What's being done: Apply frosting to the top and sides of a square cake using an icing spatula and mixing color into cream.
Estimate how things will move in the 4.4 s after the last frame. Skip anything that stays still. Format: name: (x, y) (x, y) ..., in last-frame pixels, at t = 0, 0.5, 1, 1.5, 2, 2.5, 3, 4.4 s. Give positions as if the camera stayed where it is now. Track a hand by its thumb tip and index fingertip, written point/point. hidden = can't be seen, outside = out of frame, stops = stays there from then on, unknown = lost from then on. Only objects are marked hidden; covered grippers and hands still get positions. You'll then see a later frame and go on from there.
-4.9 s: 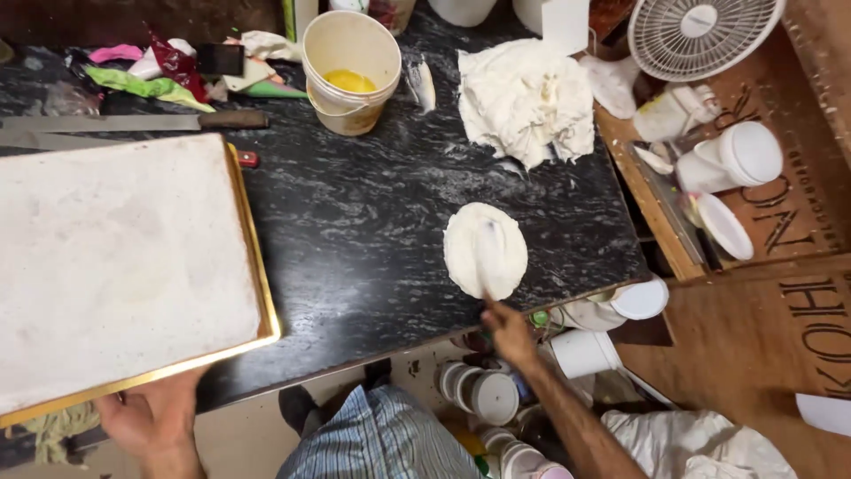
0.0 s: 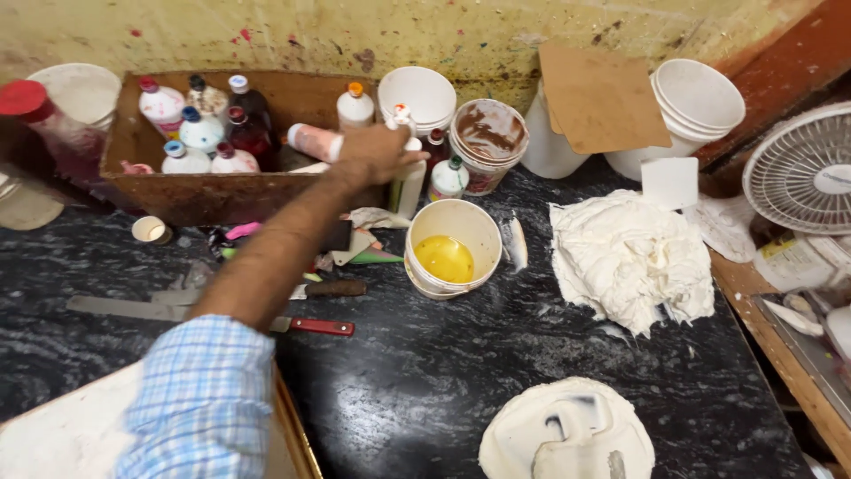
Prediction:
white food coloring bottle: (408, 180) (433, 155) (430, 466) (405, 446) (412, 450) (467, 440) (491, 417) (406, 286)
left hand: (425, 155)/(399, 140) (460, 103)/(438, 88) (437, 407)/(421, 391) (403, 417)/(400, 384) (385, 418)/(390, 397) (494, 434)/(492, 404) (546, 439)/(561, 434) (424, 295)/(395, 262)

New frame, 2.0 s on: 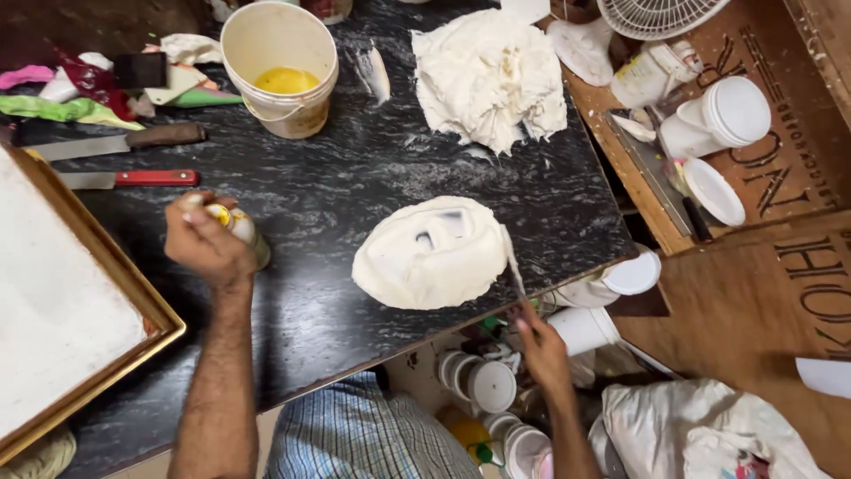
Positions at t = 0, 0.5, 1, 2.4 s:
icing spatula: (515, 273) (442, 296) (498, 289) (425, 270)
white food coloring bottle: (242, 237) (301, 224) (335, 213) (211, 93)
left hand: (193, 203)/(207, 195) (331, 219)/(315, 184) (392, 226)/(405, 219) (243, 108)/(177, 55)
right hand: (518, 319)/(525, 294) (449, 322)/(448, 327) (500, 335)/(504, 301) (434, 315)/(425, 308)

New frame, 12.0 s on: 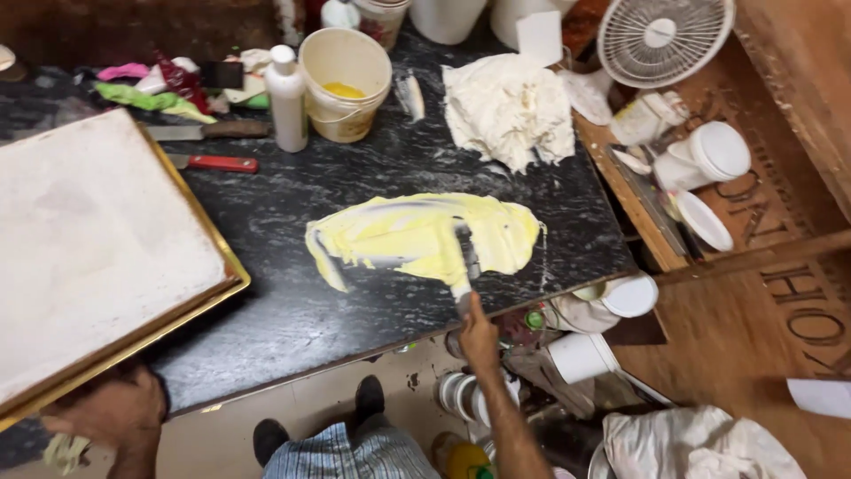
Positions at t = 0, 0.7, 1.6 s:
icing spatula: (459, 277) (512, 261) (374, 333)
square cake on gold board: (93, 253) (131, 223) (79, 245)
left hand: (134, 364)/(76, 366) (144, 343)/(86, 342) (138, 352)/(70, 366)
right hand: (466, 310)/(475, 288) (508, 301)/(511, 273) (403, 350)/(399, 323)

